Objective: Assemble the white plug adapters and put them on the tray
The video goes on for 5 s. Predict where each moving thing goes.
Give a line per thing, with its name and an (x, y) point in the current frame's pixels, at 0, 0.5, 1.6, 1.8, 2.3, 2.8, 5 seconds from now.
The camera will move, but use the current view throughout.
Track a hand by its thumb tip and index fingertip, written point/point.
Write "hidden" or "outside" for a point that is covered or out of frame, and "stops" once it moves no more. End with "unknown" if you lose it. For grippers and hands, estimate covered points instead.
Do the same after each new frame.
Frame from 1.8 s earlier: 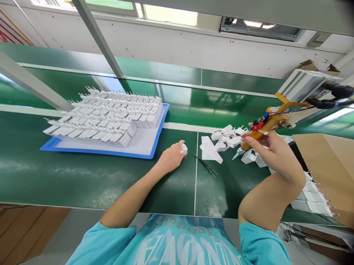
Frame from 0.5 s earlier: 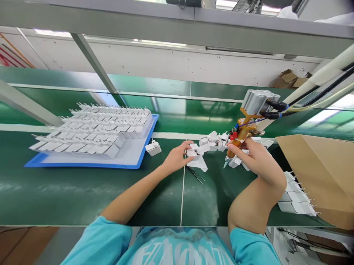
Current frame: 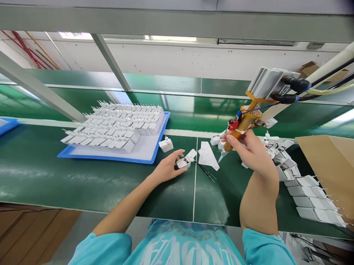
orange pneumatic glue dispenser: (239, 130) (230, 127) (228, 140) (228, 140) (229, 140) (229, 139) (235, 144)
white plug adapter: (184, 162) (188, 168) (194, 172) (195, 172) (196, 172) (203, 175) (180, 173)
left hand: (185, 169)/(184, 153) (188, 173)/(199, 160) (200, 179)/(200, 166) (200, 179)/(200, 167) (202, 179)/(201, 168) (209, 180)/(209, 168) (183, 174)/(184, 170)
right hand: (228, 135)/(229, 138) (217, 133)/(217, 132) (197, 150)/(210, 145) (203, 148)/(210, 146) (203, 148)/(210, 145) (198, 149)/(212, 144) unknown

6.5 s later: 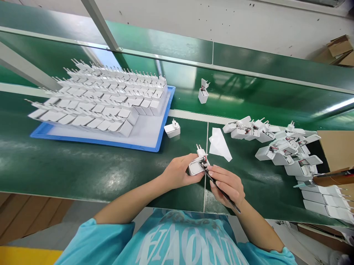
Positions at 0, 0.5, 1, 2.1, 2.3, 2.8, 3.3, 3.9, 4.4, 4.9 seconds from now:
black tweezers: (222, 191) (234, 183) (227, 186) (230, 184) (232, 180) (228, 176) (226, 175) (236, 161) (233, 163) (233, 162)
white plug adapter: (197, 166) (199, 167) (199, 170) (200, 171) (201, 171) (200, 171) (200, 171) (190, 152) (191, 147) (190, 151)
left hand: (201, 170)/(202, 161) (203, 171)/(204, 157) (201, 173)/(204, 160) (203, 174)/(207, 161) (203, 174)/(207, 162) (205, 175)/(207, 163) (205, 176)/(206, 164) (197, 156)/(194, 148) (190, 150)/(197, 136) (193, 152)/(192, 146)
right hand: (211, 182)/(213, 190) (223, 181)/(229, 181) (216, 184)/(219, 185) (219, 181)/(222, 182) (221, 181)/(224, 181) (220, 176)/(224, 176) (220, 176)/(223, 176) (228, 162)/(231, 158) (226, 164)/(227, 160) (225, 162)/(225, 160)

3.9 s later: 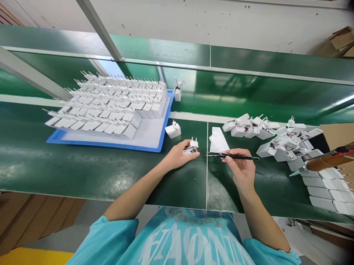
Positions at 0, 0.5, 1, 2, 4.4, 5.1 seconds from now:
orange pneumatic glue dispenser: (330, 159) (330, 159) (330, 159) (330, 159) hidden (258, 124)
black tweezers: (233, 156) (231, 158) (230, 157) (230, 159) (223, 153) (223, 153)
white plug adapter: (190, 150) (191, 146) (190, 150) (191, 150) (178, 137) (178, 137)
left hand: (198, 154)/(195, 147) (191, 149)/(196, 136) (193, 151)/(193, 145) (195, 148)/(191, 145) (201, 169)/(206, 154) (207, 166)/(207, 154)

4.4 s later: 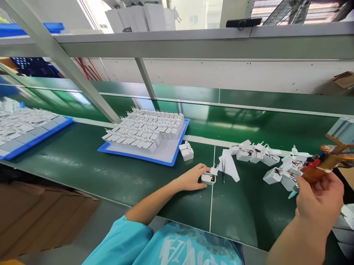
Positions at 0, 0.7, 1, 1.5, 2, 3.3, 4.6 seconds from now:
orange pneumatic glue dispenser: hidden (249, 145) (247, 148) (248, 146) (247, 148) (254, 150) (257, 141)
white plug adapter: (209, 177) (207, 176) (206, 176) (207, 177) (208, 177) (212, 185) (206, 170)
left hand: (206, 186)/(211, 172) (211, 181)/(211, 171) (212, 182)/(212, 171) (213, 184)/(211, 173) (213, 184)/(213, 173) (219, 193)/(214, 179) (200, 172)/(204, 168)

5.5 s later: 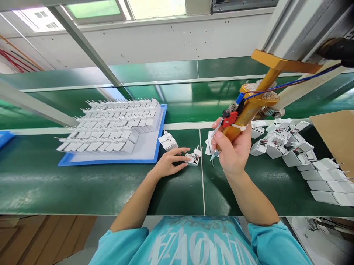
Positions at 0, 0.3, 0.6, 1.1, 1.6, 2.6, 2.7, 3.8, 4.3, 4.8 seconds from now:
white plug adapter: (166, 140) (166, 140) (166, 140) (166, 140) (166, 140) (166, 140) (166, 140) (169, 140) (159, 140) (157, 139)
white plug adapter: (171, 145) (171, 145) (171, 145) (171, 145) (171, 145) (171, 145) (171, 145) (173, 144) (152, 144) (150, 142)
white plug adapter: (193, 158) (192, 159) (191, 165) (188, 159) (189, 157) (189, 159) (189, 159) (176, 148) (141, 149) (140, 147)
left hand: (186, 164)/(191, 161) (194, 166)/(193, 153) (193, 167)/(189, 161) (190, 165)/(187, 159) (193, 156)/(193, 151) (193, 162)/(192, 156) (193, 162)/(191, 155) (180, 150)/(169, 131) (123, 141)/(150, 127) (123, 138)/(146, 127)
right hand: (216, 132)/(228, 124) (215, 131)/(228, 124) (215, 127)/(228, 122) (215, 126)/(230, 118) (215, 126)/(229, 121) (216, 127)/(230, 123) (217, 127)/(230, 125) (218, 125)/(232, 123) stops

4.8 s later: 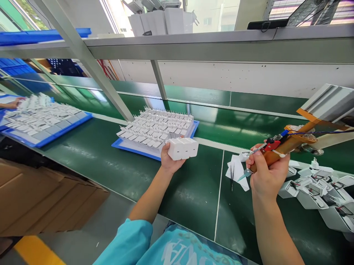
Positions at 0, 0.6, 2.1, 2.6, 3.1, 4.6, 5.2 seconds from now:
orange pneumatic glue dispenser: (278, 151) (279, 150) (283, 146) (305, 151) (296, 151) (272, 154) (269, 158)
white plug adapter: (192, 148) (181, 138) hidden hidden hidden hidden hidden
white plug adapter: (185, 149) (178, 141) hidden hidden hidden hidden hidden
white plug adapter: hidden hidden hidden (255, 159) (249, 155) (224, 178) (230, 182)
left hand: (170, 139)/(184, 136) (185, 141)/(172, 130) (182, 146)/(177, 150) (202, 147)/(199, 148) (240, 158)/(245, 144) (222, 185)/(221, 178) (224, 189)/(223, 180)
right hand: (255, 149)/(267, 153) (254, 149)/(266, 151) (258, 148)/(267, 147) (279, 157)/(282, 157) (275, 156)/(277, 157) (240, 155)/(256, 154) (238, 159)/(253, 151)

